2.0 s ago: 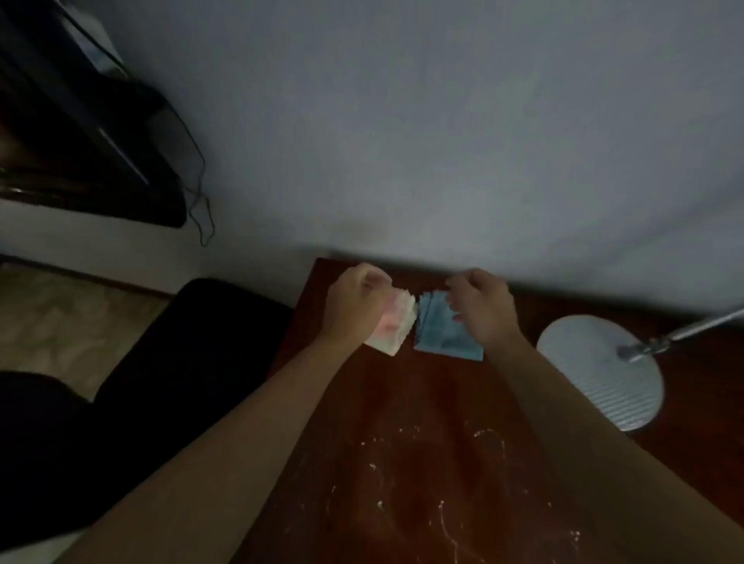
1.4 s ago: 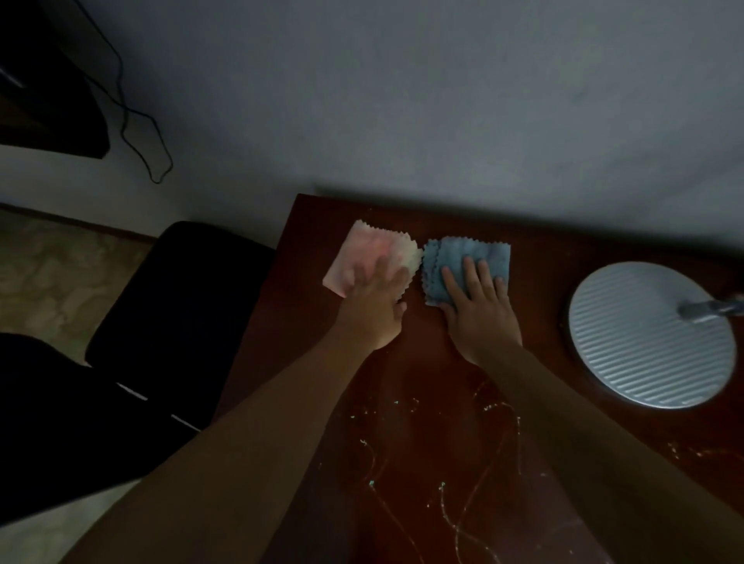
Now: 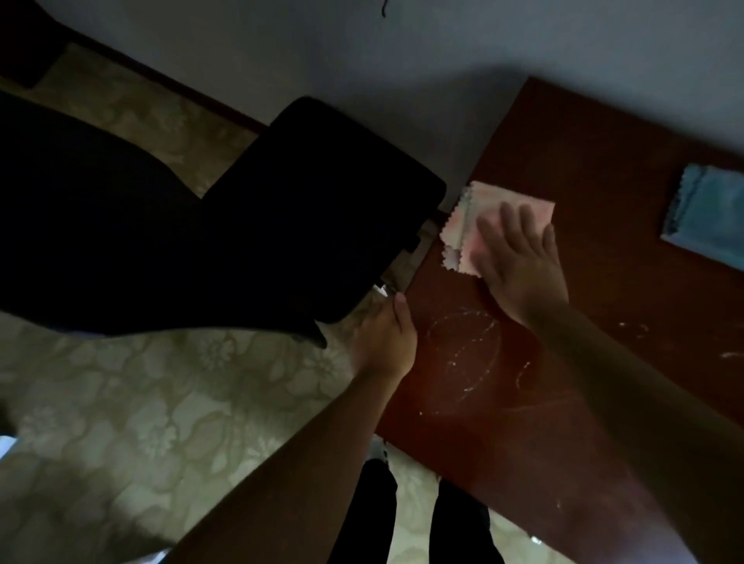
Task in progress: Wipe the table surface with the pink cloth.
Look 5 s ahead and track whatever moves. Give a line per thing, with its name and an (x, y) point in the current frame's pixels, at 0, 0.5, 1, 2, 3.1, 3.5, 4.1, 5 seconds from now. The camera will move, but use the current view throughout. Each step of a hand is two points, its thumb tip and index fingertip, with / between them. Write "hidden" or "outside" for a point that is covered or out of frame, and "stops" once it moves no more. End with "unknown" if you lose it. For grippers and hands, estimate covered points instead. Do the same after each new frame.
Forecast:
pink cloth: (496, 230) (476, 267) (454, 305) (466, 312) (434, 406) (439, 415) (519, 376) (599, 327)
left hand: (395, 294)/(402, 320) (401, 298)/(406, 312) (392, 301)/(402, 323) (394, 315)/(404, 326) (376, 357)/(369, 361) (391, 364)/(372, 358) (424, 380)/(393, 335) (504, 342)/(476, 306)
right hand: (479, 255)/(484, 216) (455, 282)/(465, 246) (425, 323)/(431, 283) (439, 321)/(446, 283) (409, 449)/(400, 400) (411, 445)/(405, 400) (495, 385)/(496, 343) (579, 342)/(573, 302)

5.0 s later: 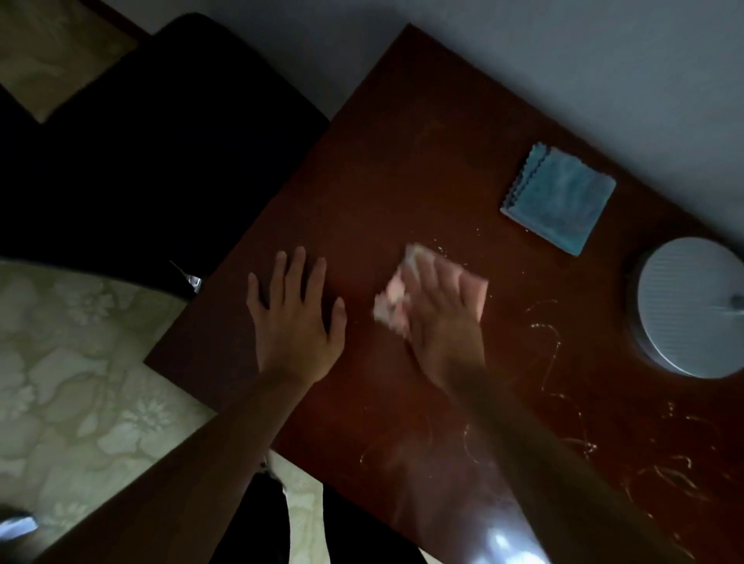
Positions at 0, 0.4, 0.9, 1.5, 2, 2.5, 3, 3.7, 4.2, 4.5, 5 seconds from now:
pink cloth: (430, 293) (514, 306) (440, 270) (442, 263) (388, 303) (377, 333) (425, 373) (356, 473) (469, 420) (580, 403) (573, 392)
left hand: (335, 301)/(314, 261) (336, 298)/(314, 262) (348, 278)/(329, 252) (342, 275)/(331, 254) (322, 275)/(315, 250) (307, 368)/(312, 331) (299, 418)/(312, 381) (302, 417)/(317, 383) (375, 417)/(365, 372) (443, 406)/(420, 361) (461, 395)/(438, 359)
right hand: (408, 305)/(407, 265) (509, 304)/(525, 266) (430, 268)/(429, 237) (439, 251)/(424, 226) (368, 315)/(354, 286) (361, 338)/(352, 305) (409, 380)/(424, 343) (336, 477)/(343, 441) (438, 432)/(447, 398) (552, 406)/(554, 371) (564, 387)/(554, 353)

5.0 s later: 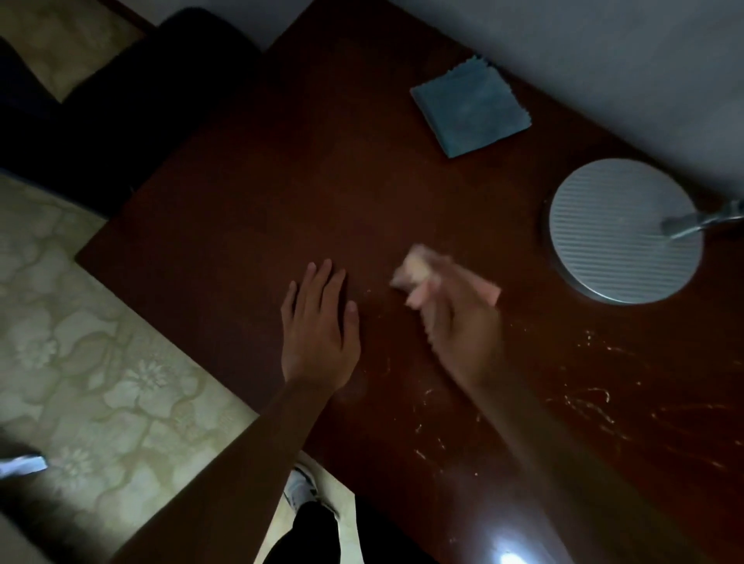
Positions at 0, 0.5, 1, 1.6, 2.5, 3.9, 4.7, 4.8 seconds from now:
pink cloth: (444, 288) (390, 313) (378, 245) (407, 306) (401, 283) (271, 232) (294, 267) (310, 229)
left hand: (349, 301)/(337, 272) (342, 298)/(334, 271) (347, 302)/(337, 277) (346, 302)/(338, 270) (268, 320)/(274, 283) (186, 284)/(194, 254) (213, 301)/(216, 266) (211, 305)/(207, 257)
right hand: (434, 283)/(427, 250) (377, 341)/(364, 304) (360, 258)/(357, 237) (396, 318)/(379, 294) (378, 292)/(381, 263) (247, 241)/(249, 224) (258, 273)/(269, 245) (274, 227)/(287, 205)

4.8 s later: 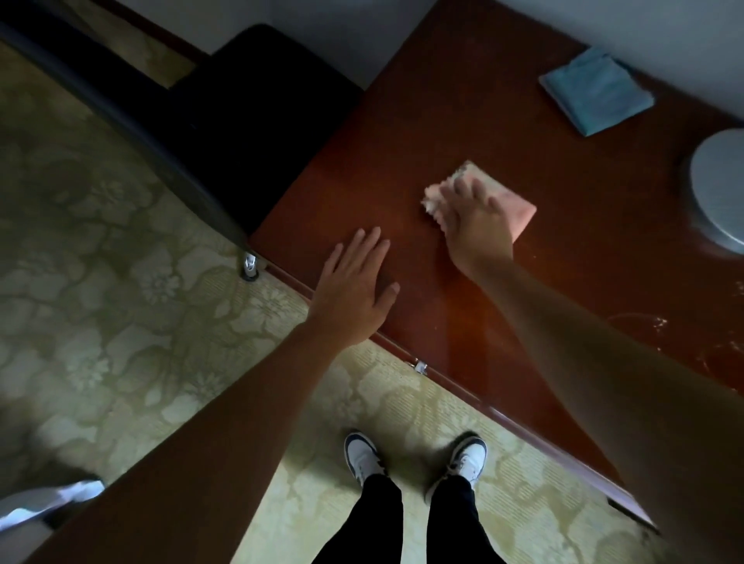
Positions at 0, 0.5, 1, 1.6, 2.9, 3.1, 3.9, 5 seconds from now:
pink cloth: (478, 205) (458, 203) (532, 295) (507, 405) outside outside (628, 370) (613, 358)
left hand: (394, 279)/(382, 236) (390, 270)/(373, 226) (452, 298)/(447, 260) (450, 312)/(459, 288) (622, 327)/(600, 301) (621, 326)/(601, 302) (551, 347)/(534, 308) (539, 344)/(539, 322)
right hand: (446, 204)/(447, 186) (430, 212)/(425, 194) (504, 306)/(501, 278) (484, 416)/(480, 382) outside outside (601, 379)/(602, 353) (579, 361)/(583, 334)

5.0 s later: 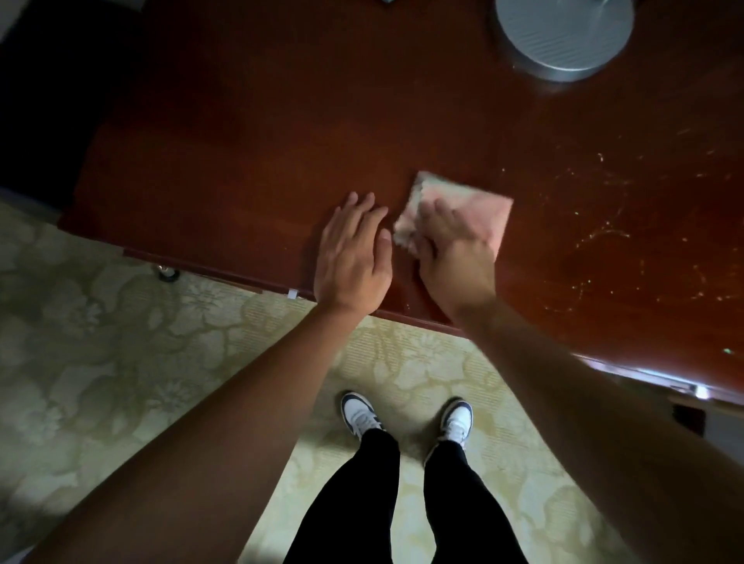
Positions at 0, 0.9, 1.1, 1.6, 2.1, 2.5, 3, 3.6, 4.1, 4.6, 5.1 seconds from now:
pink cloth: (453, 219) (415, 278) (464, 199) (527, 136) (500, 196) (506, 218) (467, 293) (353, 245) (351, 272) (606, 197) (663, 120)
left hand: (380, 229)/(382, 209) (363, 235)/(357, 208) (370, 237)/(363, 208) (428, 218)/(422, 198) (426, 215)/(419, 200) (427, 216)/(420, 199) (424, 213)/(419, 203) (303, 247)/(299, 208) (297, 231)/(295, 208) (515, 219)/(514, 196) (569, 151)/(555, 138)
right hand: (423, 232)/(425, 207) (398, 299)/(378, 280) (435, 216)/(443, 181) (515, 144)/(515, 114) (500, 206)/(500, 176) (495, 240)/(487, 209) (454, 307)/(435, 282) (342, 267)/(323, 245) (339, 298)/(309, 279) (616, 210)/(614, 176) (647, 125)/(640, 100)

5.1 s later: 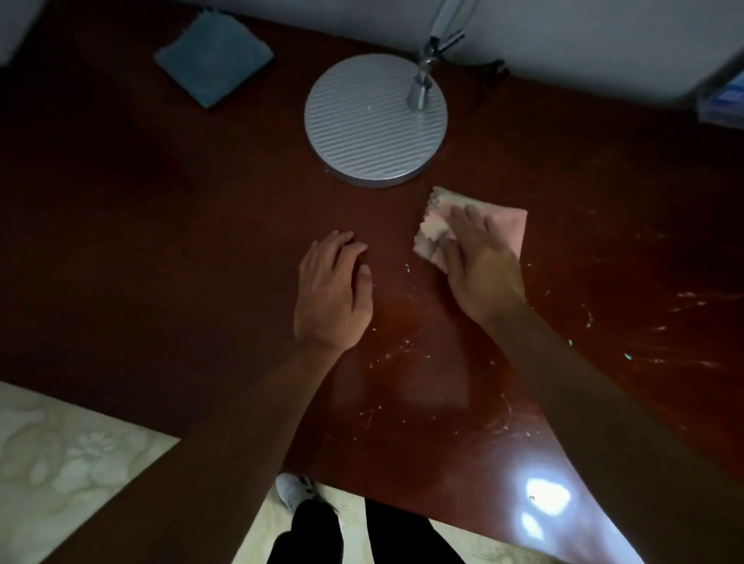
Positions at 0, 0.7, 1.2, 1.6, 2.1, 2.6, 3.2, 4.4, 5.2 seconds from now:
pink cloth: (471, 233) (409, 317) (421, 304) (391, 328) (407, 382) (384, 425) (364, 486) (384, 382) (369, 274)
left hand: (361, 266)/(359, 247) (343, 294)/(343, 269) (334, 328)/(328, 302) (334, 330)/(329, 301) (335, 344)/(329, 312) (316, 411)/(321, 374) (304, 410)/(318, 379) (314, 378)/(317, 334) (295, 380)/(292, 338)
right hand: (452, 238)/(451, 209) (387, 331)/(383, 306) (411, 321)/(397, 294) (374, 345)/(364, 322) (390, 406)/(369, 378) (367, 444)/(352, 415) (348, 499)/(329, 468) (370, 410)/(351, 375) (355, 284)/(336, 263)

